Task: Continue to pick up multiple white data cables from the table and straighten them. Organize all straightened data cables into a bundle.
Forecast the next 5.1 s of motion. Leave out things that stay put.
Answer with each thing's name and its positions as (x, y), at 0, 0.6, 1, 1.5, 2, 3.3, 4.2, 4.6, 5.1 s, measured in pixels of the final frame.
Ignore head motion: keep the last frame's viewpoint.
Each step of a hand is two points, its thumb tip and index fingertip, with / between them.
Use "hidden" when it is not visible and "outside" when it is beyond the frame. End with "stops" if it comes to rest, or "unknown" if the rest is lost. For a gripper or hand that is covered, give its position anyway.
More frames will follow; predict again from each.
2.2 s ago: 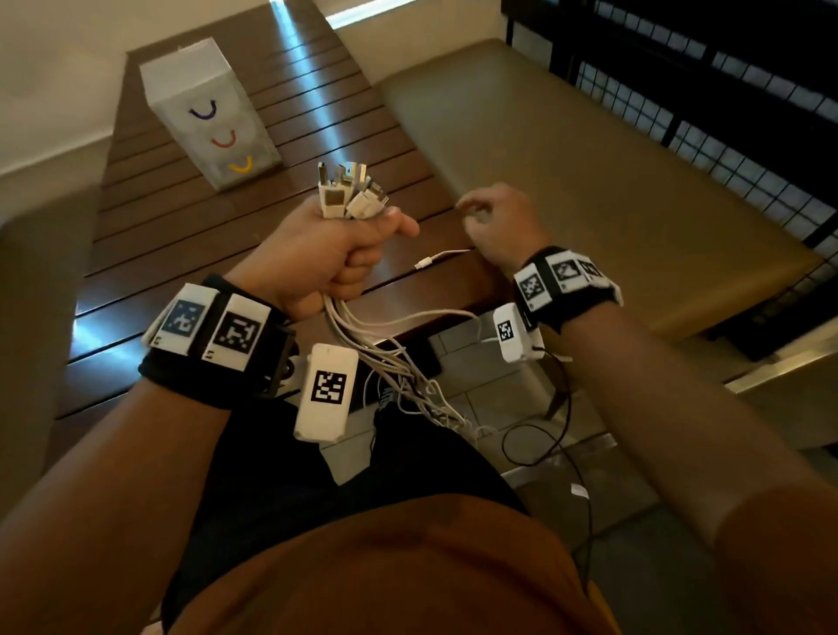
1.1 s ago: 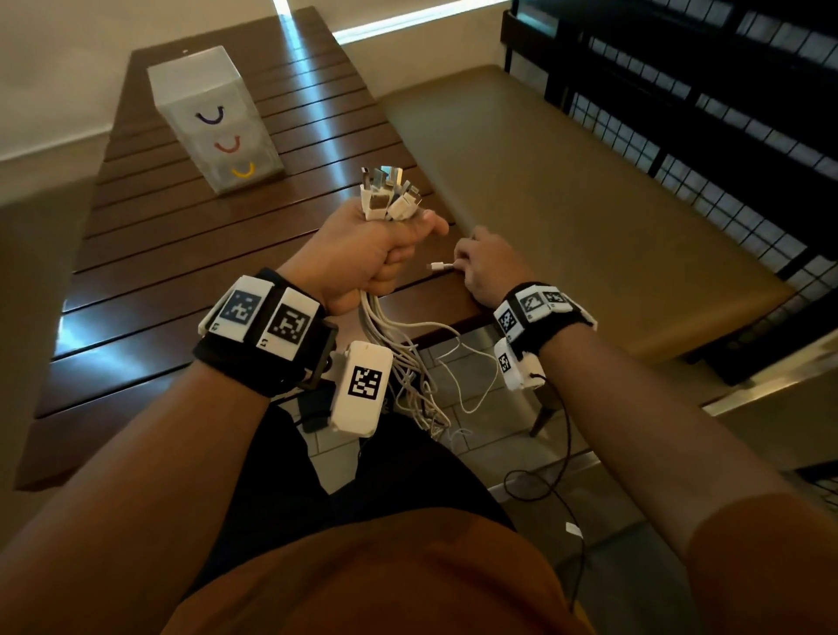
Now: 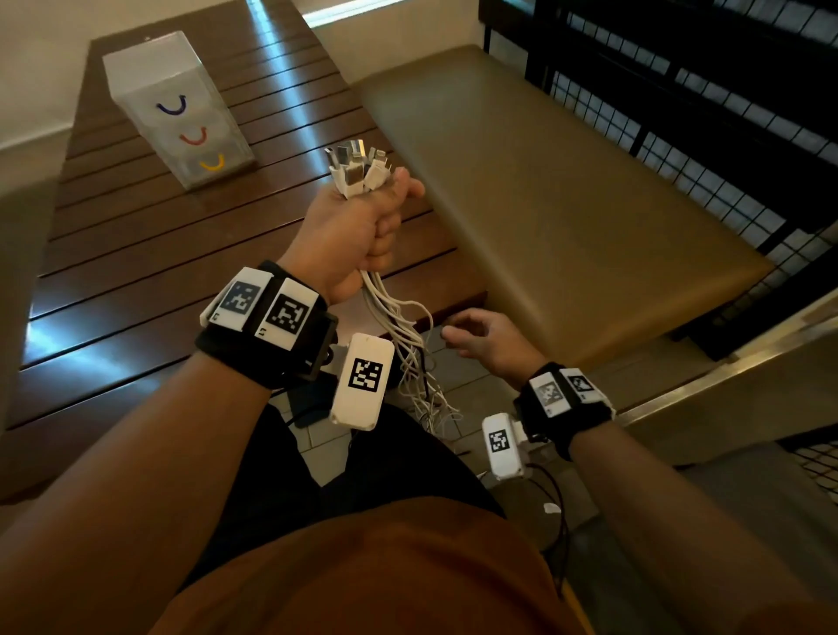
bundle of white data cables: (382, 301) (387, 303) (418, 297) (425, 245) (464, 290) (358, 335) (366, 350) (356, 359) (287, 261)
left hand: (401, 175)/(418, 195) (426, 182)/(442, 208) (462, 173)/(479, 197) (461, 66)/(485, 104) (514, 154)/(523, 193) (353, 239)/(366, 241) (385, 261)/(380, 272) unknown
right hand: (441, 334)/(439, 327) (468, 336)/(467, 336) (466, 321)/(453, 294) (452, 348)/(478, 355) (499, 391)/(499, 372) (242, 179)/(299, 229) (256, 217)/(287, 262) (253, 211)/(269, 249) (281, 283)/(284, 276)

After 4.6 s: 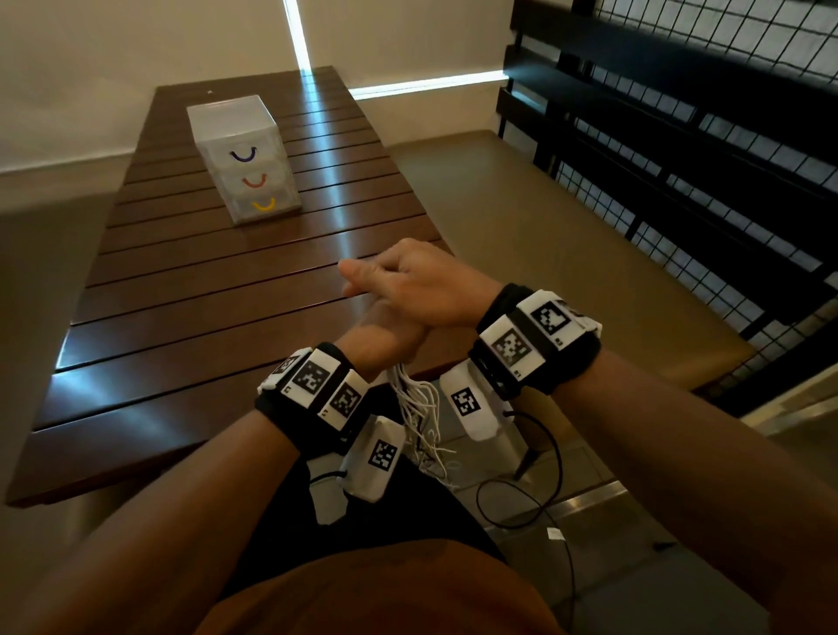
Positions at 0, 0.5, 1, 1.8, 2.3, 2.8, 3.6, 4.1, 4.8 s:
bundle of white data cables: (409, 390) (349, 298) (319, 294) (216, 368) (291, 344) (279, 335) (202, 326) (206, 334) (201, 321)
right hand: (345, 254)/(343, 286) (345, 316)/(345, 310) (324, 282)/(344, 307) (132, 296)/(130, 288) (134, 345)/(145, 354) (117, 331)/(135, 338) (214, 348)/(231, 347) (224, 353)/(243, 347) (204, 340)/(242, 335)

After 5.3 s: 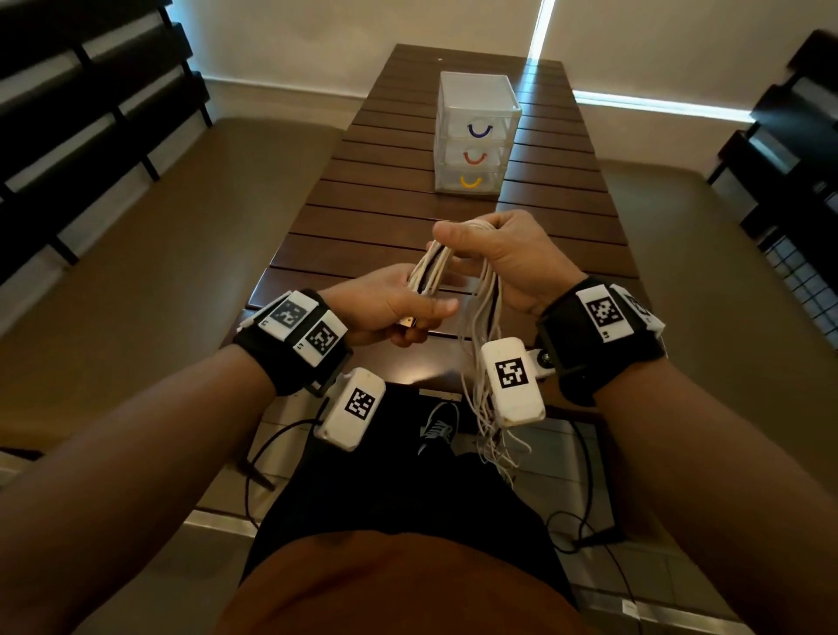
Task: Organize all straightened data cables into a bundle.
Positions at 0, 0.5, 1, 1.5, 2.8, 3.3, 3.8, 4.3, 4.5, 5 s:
bundle of white data cables: (435, 262) (462, 277) (470, 280) (465, 307) (386, 280) (419, 294) (434, 299) (428, 297) (430, 292) (444, 283)
left hand: (456, 308)/(458, 305) (487, 330)/(482, 331) (487, 336)/(482, 337) (485, 342)/(482, 345) (387, 214)/(389, 247) (449, 263)/(449, 303) (471, 304)/(480, 336) (460, 326)/(456, 330) (481, 324)/(486, 332) (479, 318)/(481, 314)
right hand: (438, 234)/(450, 252) (430, 237)/(432, 241) (442, 212)/(445, 224) (490, 179)/(467, 246) (416, 344)/(426, 337) (435, 321)/(432, 315) (448, 308)/(473, 274) (450, 269)/(450, 285) (446, 246)/(432, 263) (460, 228)/(445, 207)

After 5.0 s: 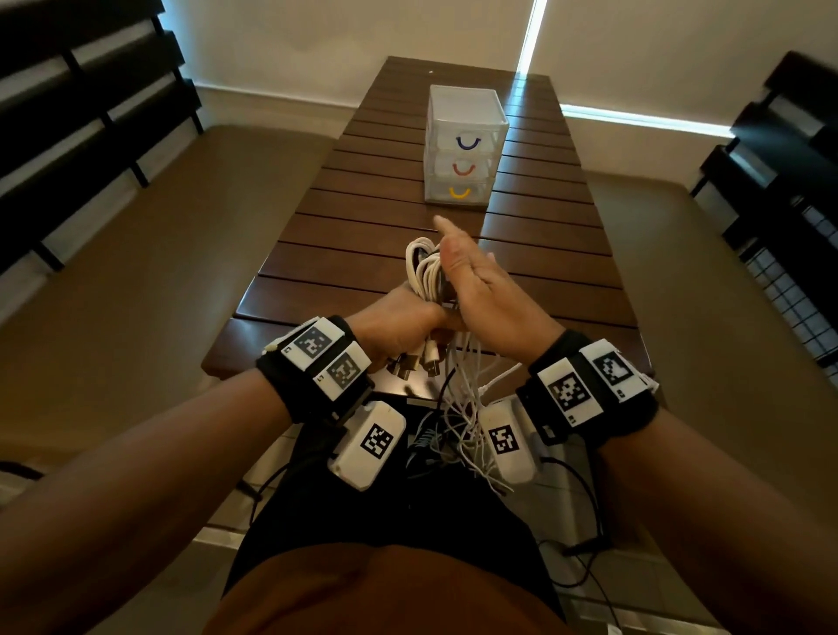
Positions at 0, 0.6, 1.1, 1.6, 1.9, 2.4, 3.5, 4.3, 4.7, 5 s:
bundle of white data cables: (429, 295) (452, 299) (444, 344) (441, 341) (430, 334) (384, 279) (364, 272) (374, 288) (394, 292) (411, 306)
left hand: (465, 329)/(466, 326) (477, 343)/(477, 345) (486, 366)/(479, 364) (472, 340)/(493, 336) (475, 332)/(473, 335) (408, 229)/(412, 257) (364, 226)/(365, 253) (406, 285)/(408, 307) (433, 293)/(436, 321) (427, 345)/(435, 334)
right hand: (445, 241)/(431, 219) (419, 228)/(402, 258) (423, 220)/(418, 252) (421, 190)/(423, 224) (429, 164)/(428, 211) (390, 331)/(390, 261) (397, 318)/(397, 307) (401, 328)/(401, 329) (406, 325)/(420, 297) (433, 323)/(424, 270)

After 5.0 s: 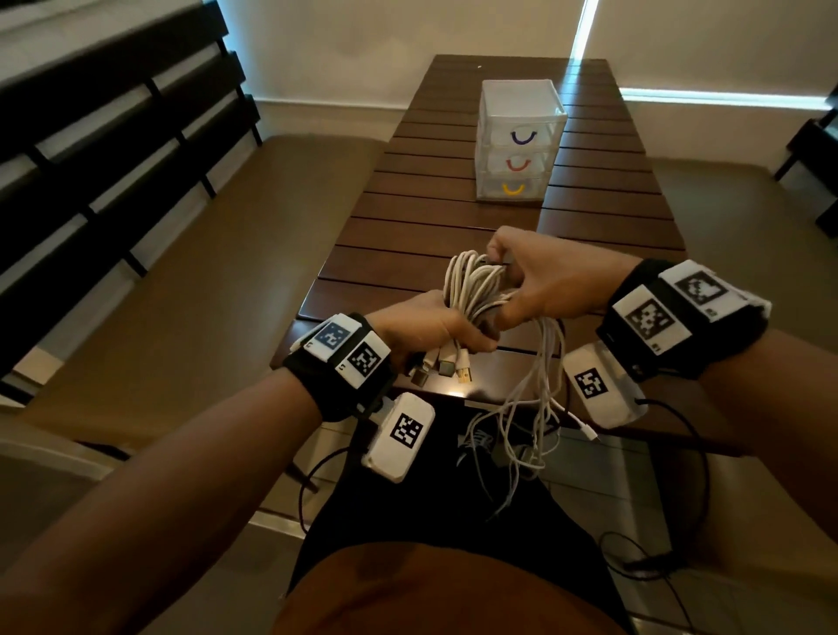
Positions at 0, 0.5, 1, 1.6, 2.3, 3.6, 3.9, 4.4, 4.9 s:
bundle of white data cables: (471, 308) (456, 289) (487, 290) (510, 295) (506, 322) (490, 312) (444, 279) (436, 296) (445, 297)
left hand: (488, 347)/(496, 336) (491, 314)/(506, 315) (525, 327)/(518, 325) (537, 348)/(518, 342) (547, 345)/(551, 343) (532, 297)/(530, 304) (468, 233)/(487, 251) (472, 274)/(469, 276) (478, 295)/(481, 291)
right hand: (494, 325)/(484, 270) (478, 248)/(490, 264) (499, 204)/(476, 214) (479, 218)/(451, 228) (473, 225)/(502, 228) (523, 181)/(480, 186) (477, 267)/(443, 270) (469, 211)/(465, 166) (460, 230)/(448, 209)

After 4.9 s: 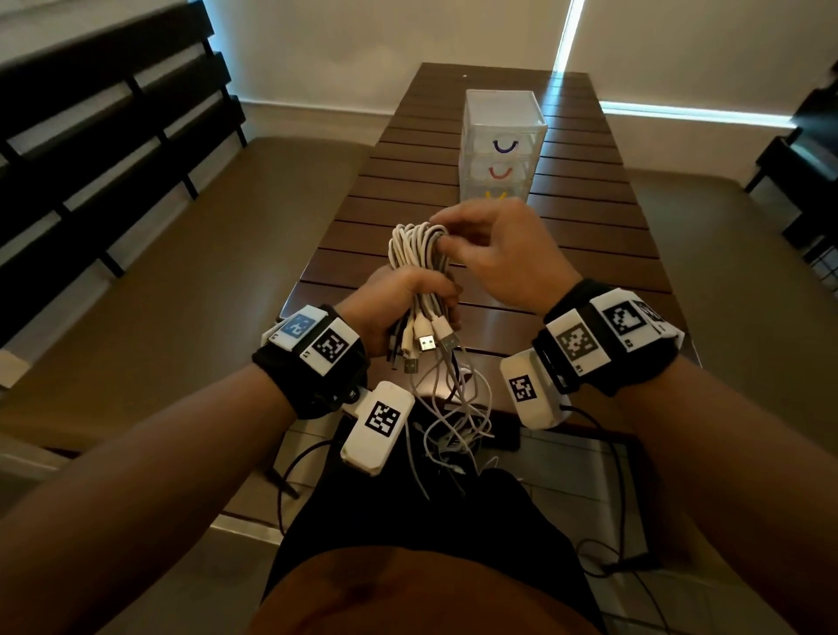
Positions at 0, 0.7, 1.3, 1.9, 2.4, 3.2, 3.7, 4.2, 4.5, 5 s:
bundle of white data cables: (424, 301) (430, 303) (443, 300) (443, 304) (444, 305) (449, 307) (404, 278) (383, 291) (400, 292) (418, 285)
left hand: (456, 300)/(460, 295) (459, 307)/(464, 299) (468, 293)/(472, 273) (475, 299)/(479, 278) (477, 309)/(478, 299) (492, 293)/(487, 292) (411, 231)/(413, 247) (411, 272)/(400, 280) (433, 277)/(440, 298) (451, 313)/(448, 314)
right hand: (439, 236)/(427, 215) (438, 247)/(437, 232) (456, 242)/(451, 213) (462, 253)/(457, 264) (458, 249)/(440, 223) (464, 227)/(455, 215) (419, 338)/(424, 343) (441, 289)/(426, 286) (450, 271)/(437, 275) (434, 257)/(450, 238)

